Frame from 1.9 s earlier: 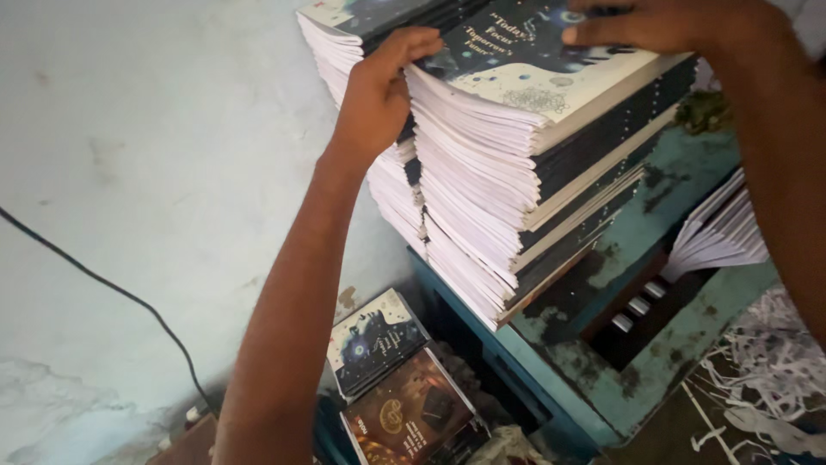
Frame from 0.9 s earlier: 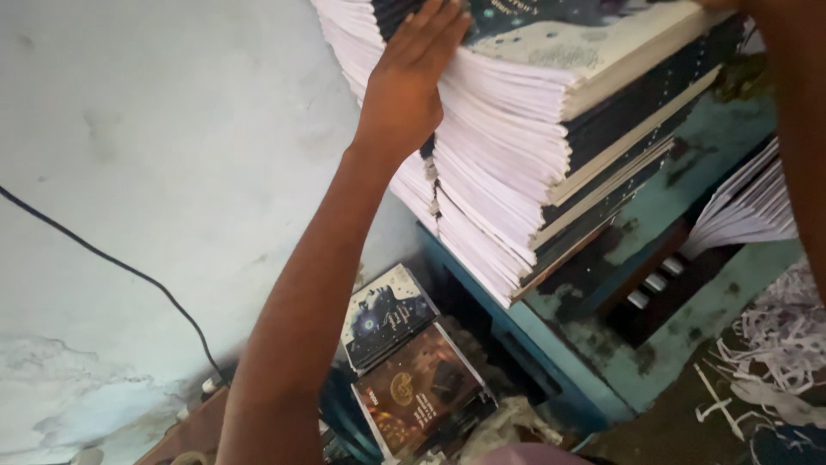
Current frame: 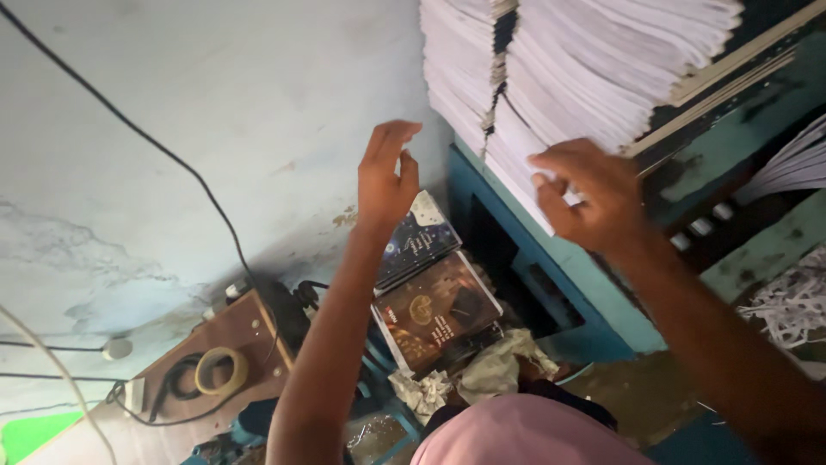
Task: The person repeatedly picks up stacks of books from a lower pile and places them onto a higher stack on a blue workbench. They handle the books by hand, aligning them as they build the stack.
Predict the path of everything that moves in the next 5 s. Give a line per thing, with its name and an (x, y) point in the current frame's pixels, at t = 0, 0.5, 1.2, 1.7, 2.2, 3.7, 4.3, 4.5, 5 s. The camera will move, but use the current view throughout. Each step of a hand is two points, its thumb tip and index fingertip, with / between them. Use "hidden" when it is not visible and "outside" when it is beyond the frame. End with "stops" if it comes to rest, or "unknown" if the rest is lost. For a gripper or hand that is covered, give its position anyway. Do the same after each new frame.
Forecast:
bundle of brown notebooks: (436, 311) (436, 311) (436, 311) (436, 311) (439, 312) (409, 260) (417, 290) (418, 301) (419, 322)
left hand: (402, 157)/(416, 127) (378, 255)/(382, 240) (390, 321)/(392, 318) (398, 340)/(402, 344) (414, 351)/(415, 351) (373, 278)/(341, 267) (397, 301)/(358, 251) (398, 312)/(361, 267) (383, 289)/(376, 238)
right hand: (540, 176)/(536, 160) (491, 262)/(487, 237) (502, 290)/(502, 276) (483, 290)/(499, 297) (484, 300)/(491, 295) (461, 265)/(458, 241) (471, 286)/(482, 210) (475, 302)/(477, 225) (473, 325)/(477, 262)

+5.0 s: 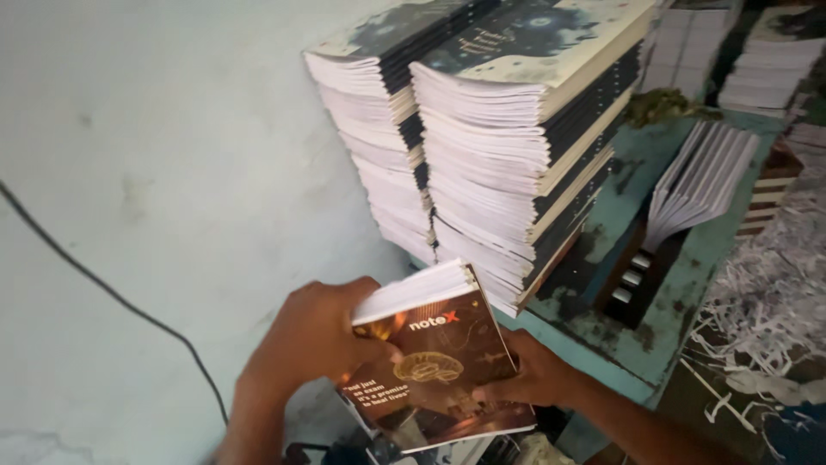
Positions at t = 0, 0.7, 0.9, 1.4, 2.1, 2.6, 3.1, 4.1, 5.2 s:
bundle of brown notebooks: (436, 366) (495, 161) (512, 142) (540, 238) (492, 275) (475, 313) (461, 297) (469, 77) (507, 33)
left hand: (398, 356)/(381, 318) (335, 193)/(316, 155) (396, 210)/(389, 175) (459, 278)/(433, 245) (473, 313)/(436, 281) (460, 343)/(441, 307) (446, 316)/(431, 255) (373, 154)/(407, 148) (445, 31)/(448, 45)
right hand: (481, 395)/(466, 339) (545, 242)/(541, 203) (566, 205)/(561, 158) (544, 312)/(546, 268) (519, 382)/(524, 383) (492, 343)/(474, 278) (474, 328)/(472, 283) (547, 36)/(533, 39) outside/(541, 6)

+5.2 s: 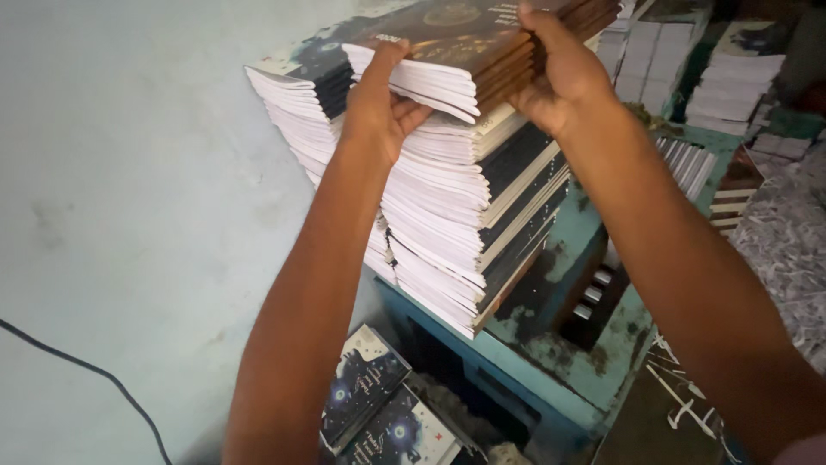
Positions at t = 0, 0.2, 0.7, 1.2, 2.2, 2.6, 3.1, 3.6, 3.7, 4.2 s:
bundle of brown notebooks: (471, 45) (467, 47) (466, 53) (471, 52) (466, 56) (462, 59) (462, 55) (457, 53) stops
left hand: (400, 43)/(409, 54) (400, 49)/(412, 62) (401, 49)/(405, 63) (396, 56)/(399, 63) (385, 116)/(366, 50) (363, 117)/(350, 42) (379, 111)/(380, 52) (389, 112)/(413, 41) (399, 113)/(426, 47) (408, 118)/(428, 68)
right hand: (528, 6)/(510, 13) (529, 9)/(511, 17) (543, 10)/(509, 27) (546, 32)/(558, 102) (511, 108)/(518, 33) (509, 112)/(519, 37) (506, 114)/(521, 42) (501, 116)/(515, 41) (498, 115)/(509, 35) (542, 24)/(543, 24)

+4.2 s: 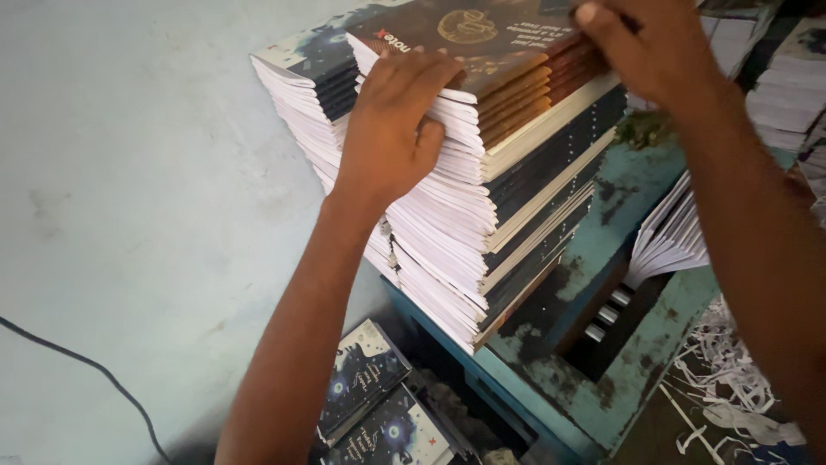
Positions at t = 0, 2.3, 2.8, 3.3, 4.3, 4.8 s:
bundle of brown notebooks: (484, 54) (512, 62) (507, 62) (490, 41) stops
left hand: (424, 120)/(451, 66) (428, 68)/(441, 54) (412, 84)/(429, 57) (427, 144)/(398, 98) (497, 251)/(429, 231) (495, 243)/(430, 228)
right hand: (593, 20)/(594, 19) (561, 7)/(593, 2) unknown

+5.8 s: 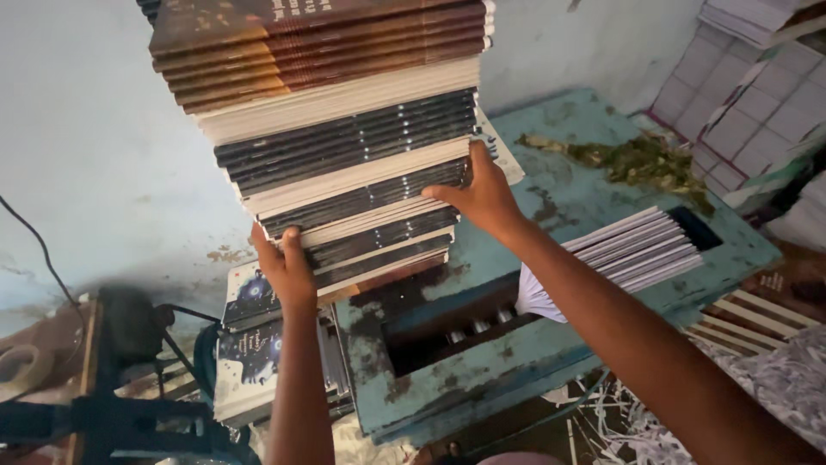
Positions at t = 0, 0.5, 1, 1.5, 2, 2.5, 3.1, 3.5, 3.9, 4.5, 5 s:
small bundle of blue-and-white notebooks: (501, 155) (501, 155) (474, 152) (466, 153) (467, 149) (473, 148) (466, 152) (465, 152) (466, 148) (493, 124) (572, 101)
left hand: (292, 230)/(264, 213) (288, 228)/(267, 214) (283, 236)/(272, 226) (279, 247)/(268, 240) (274, 249)/(257, 239) (279, 248)/(265, 239) (281, 247)/(271, 242) (281, 249)/(266, 241) (280, 249)/(266, 242) (277, 248)/(267, 242) (273, 246)/(252, 236)
right hand: (428, 191)/(457, 148) (456, 188)/(454, 147) (499, 158)/(531, 137) (489, 179)/(505, 170) (486, 175)/(501, 163) (485, 161)/(495, 163) (483, 150)/(489, 162) (481, 149)/(483, 160) (478, 150)/(483, 158) (509, 131)/(507, 130) (599, 110)/(598, 113)

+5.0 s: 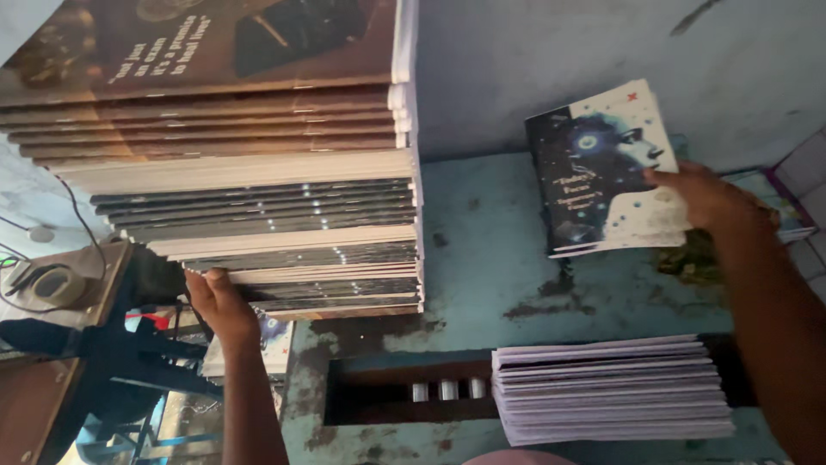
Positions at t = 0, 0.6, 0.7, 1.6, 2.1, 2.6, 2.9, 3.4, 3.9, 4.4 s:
bundle of brown notebooks: (213, 67) (213, 67) (213, 67) (213, 67) (240, 83) (272, 78) (308, 71) (337, 65) (349, 63) (391, 61)
tall stack of notebooks: (271, 230) (271, 230) (271, 230) (271, 230) (296, 230) (318, 227) (343, 226) (366, 235) (372, 234) (403, 230)
small bundle of blue-and-white notebooks: (604, 171) (705, 245) (708, 257) (683, 244) stops
left hand: (212, 271)/(205, 249) (206, 268)/(199, 244) (206, 269)/(199, 244) (254, 302)/(267, 290) (283, 297)/(283, 281) (283, 301)/(280, 276) (292, 310)/(283, 279) (302, 314)/(302, 296) (310, 296)/(310, 282) (341, 318)/(338, 303)
right hand: (650, 174)/(651, 176) (752, 251)/(755, 256) (749, 259)/(755, 265) (575, 189)/(570, 204) (429, 226)/(415, 241) (426, 238)/(413, 244) (431, 236)/(418, 239) (442, 215)/(425, 217) (450, 212)/(434, 212) (479, 220)/(465, 220)

